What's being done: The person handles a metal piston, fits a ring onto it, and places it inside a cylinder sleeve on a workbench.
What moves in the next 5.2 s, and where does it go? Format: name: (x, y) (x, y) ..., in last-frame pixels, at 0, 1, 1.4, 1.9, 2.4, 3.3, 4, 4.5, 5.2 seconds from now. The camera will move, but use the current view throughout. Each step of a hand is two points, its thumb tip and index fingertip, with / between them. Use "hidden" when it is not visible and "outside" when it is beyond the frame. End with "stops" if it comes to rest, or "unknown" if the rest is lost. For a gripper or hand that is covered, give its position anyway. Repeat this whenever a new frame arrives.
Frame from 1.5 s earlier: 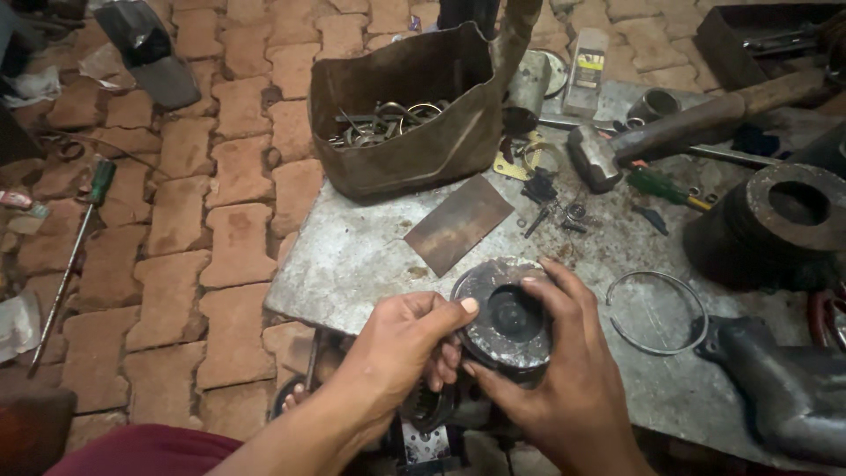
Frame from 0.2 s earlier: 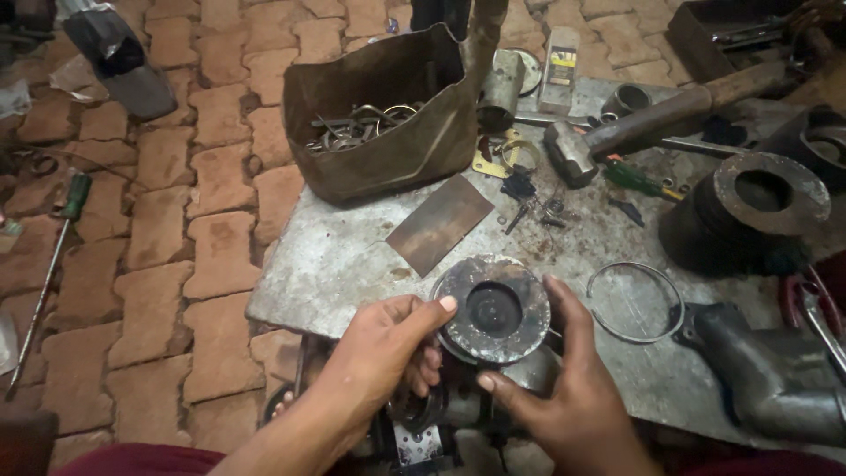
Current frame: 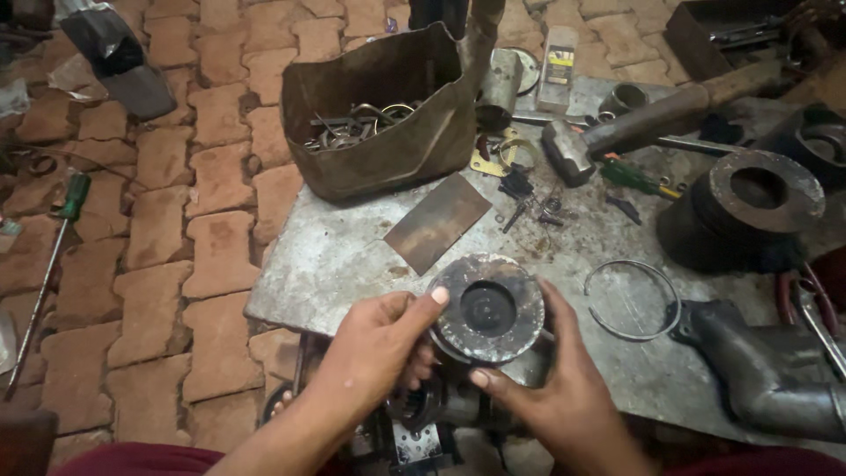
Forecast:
dark metal piston with ring: (486, 317) (488, 317) (484, 317) (480, 316) (479, 318) (482, 314) (483, 317) (475, 302) (490, 314)
green-handled screwdriver with yellow sleeve: (662, 190) (662, 190) (662, 190) (662, 190) (655, 182) (635, 160) (516, 339) (485, 383) (488, 284)
left hand: (438, 295)/(428, 339) (422, 320)/(444, 282) (422, 303)/(419, 343) (414, 308)/(419, 342) (420, 316)/(418, 340) (416, 307)/(424, 342) (439, 291)/(427, 337) (438, 291)/(430, 332) (445, 289)/(431, 338)
right hand: (476, 372)/(537, 280) (477, 377)/(530, 279) (485, 376)/(538, 273) (556, 306)/(563, 257) (615, 165)/(624, 165) (731, 129)/(710, 119) (582, 343)/(565, 265) (478, 390)/(446, 316) (564, 242)/(529, 215)

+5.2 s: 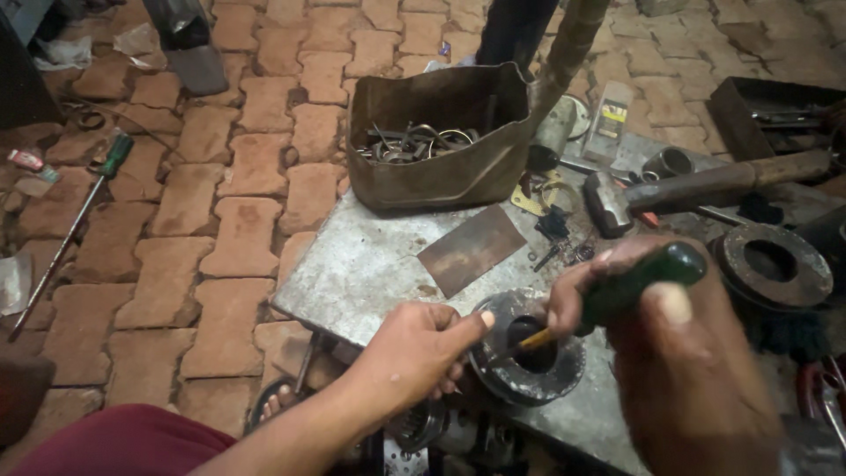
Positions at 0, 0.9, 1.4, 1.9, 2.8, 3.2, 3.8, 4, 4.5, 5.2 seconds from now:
dark metal piston with ring: (526, 349) (490, 356) (520, 348) (525, 347) (524, 352) (519, 347) (511, 353) (521, 366) (512, 352) (499, 355)
green-handled screwdriver with yellow sleeve: (562, 327) (526, 221) (722, 348) (741, 341) (617, 329) (593, 333) stops
left hand: (486, 316)/(463, 362) (484, 324)/(468, 366) (482, 322)/(463, 363) (522, 419)/(483, 278) (529, 418)/(478, 284) (522, 413)/(477, 280) (511, 419)/(487, 281) (514, 428)/(508, 285) (509, 392)/(476, 263) (509, 403)/(482, 296)
right hand: (652, 302)/(612, 268) (531, 214)/(492, 232) (839, 253)/(762, 259) (754, 274)/(714, 279) (584, 334)/(595, 308) (582, 352)/(580, 286) (510, 423)/(520, 292) (517, 430)/(527, 292) (504, 398)/(535, 289) (515, 370)/(531, 295)

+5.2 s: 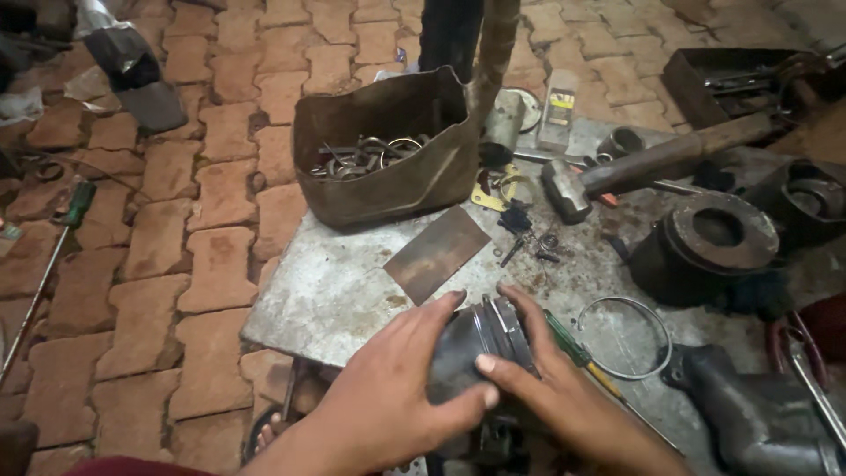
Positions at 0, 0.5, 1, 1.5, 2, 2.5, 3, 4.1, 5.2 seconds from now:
dark metal piston with ring: (473, 353) (471, 367) (462, 378) (464, 378) (462, 370) (488, 332) (487, 358) (487, 362) (495, 361)
left hand: (482, 401)/(448, 297) (468, 438)/(454, 317) (447, 437)/(454, 320) (449, 433)/(453, 316) (455, 427)/(448, 304) (507, 368)/(438, 261) (462, 306)/(446, 275) (445, 318)/(447, 287) (439, 322)/(455, 295)
right hand: (490, 366)/(502, 288) (514, 355)/(494, 303) (510, 391)/(492, 327) (504, 396)/(493, 316) (494, 409)/(490, 312) (496, 351)/(512, 301) (490, 361)/(501, 308) (469, 375)/(518, 290) (492, 381)/(518, 301)

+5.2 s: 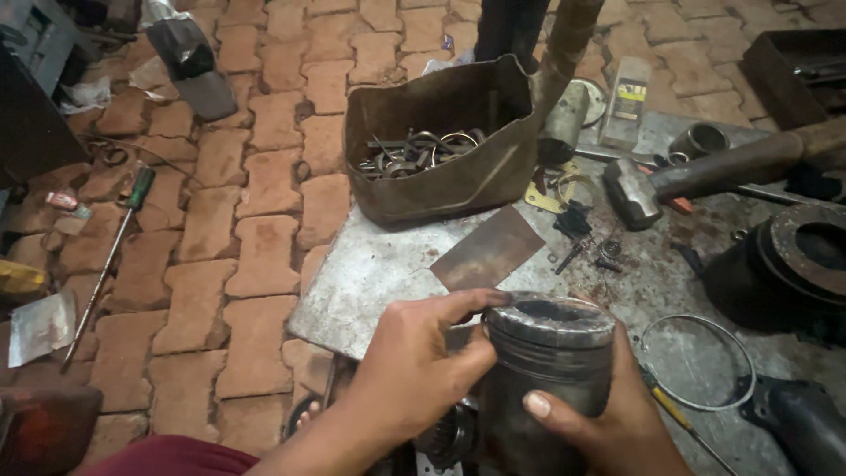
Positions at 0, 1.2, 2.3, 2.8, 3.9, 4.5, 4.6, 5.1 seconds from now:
dark metal piston with ring: (542, 381) (556, 376) (559, 386) (555, 388) (545, 375) (568, 377) (568, 378) (546, 352)
left hand: (484, 337)/(502, 308) (489, 337)/(500, 303) (473, 334)/(488, 290) (469, 343)/(487, 286) (471, 323)/(484, 271) (479, 339)/(513, 295) (475, 339)/(510, 296) (495, 386)/(512, 308)
right hand: (537, 400)/(567, 313) (569, 415)/(584, 316) (572, 458)/(594, 297) (556, 468)/(604, 292) (537, 450)/(632, 272) (627, 270)/(562, 308) (624, 270)/(560, 310) (524, 405)/(638, 271)

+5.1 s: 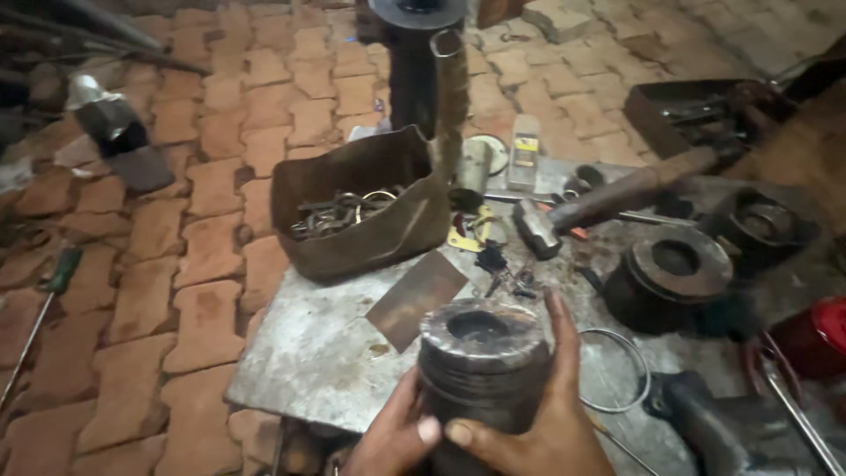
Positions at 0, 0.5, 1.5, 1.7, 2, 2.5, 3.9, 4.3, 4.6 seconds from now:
dark metal piston with ring: (482, 378) (455, 396) (451, 395) (456, 393) (454, 397) (457, 406) (501, 442) (514, 439) (510, 434)
left hand: (437, 415)/(454, 342) (406, 430)/(458, 361) (375, 389)/(422, 374) (382, 396)/(422, 379) (387, 400)/(438, 385) (384, 404)/(438, 388) (458, 463)/(460, 419) (463, 468)/(462, 419) (457, 475)/(459, 419)
right hand: (463, 429)/(554, 297) (541, 365)/(516, 334) (534, 378)/(531, 358) (537, 376)/(537, 358) (531, 385)/(536, 366) (549, 354)/(517, 357) (517, 401)/(492, 376) (523, 379)/(494, 382) (522, 374)/(507, 396)

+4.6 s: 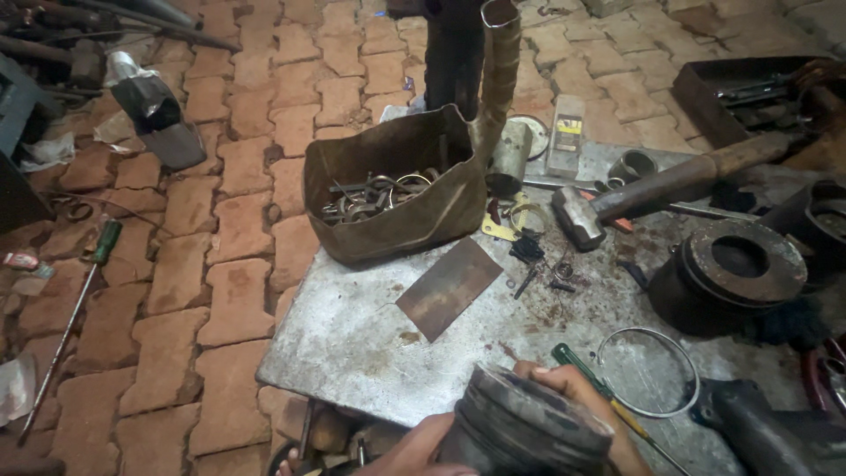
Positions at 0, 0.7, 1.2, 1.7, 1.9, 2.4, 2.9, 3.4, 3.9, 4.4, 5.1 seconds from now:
dark metal piston with ring: (525, 428) (521, 424) (517, 420) (504, 409) (457, 369) (498, 368) (507, 343) (499, 344) (506, 348) (495, 339) (487, 337)
left hand: (469, 467)/(472, 410) (503, 475)/(505, 391) outside/(492, 380) (494, 463)/(496, 366) (425, 391)/(471, 332) (459, 396)/(468, 314) (526, 382)/(488, 301) (521, 374)/(490, 299) (515, 398)/(469, 292) (495, 372)/(455, 286) (477, 369)/(459, 314)
right hand: (539, 369)/(524, 391) (569, 378)/(539, 372) (561, 391)/(541, 370) (572, 357)/(540, 364) (539, 364)/(505, 351) (497, 423)/(514, 320) (481, 389)/(578, 319) (469, 400)/(564, 327) (478, 408)/(570, 302) (469, 391)/(547, 292) (458, 384)/(545, 299)

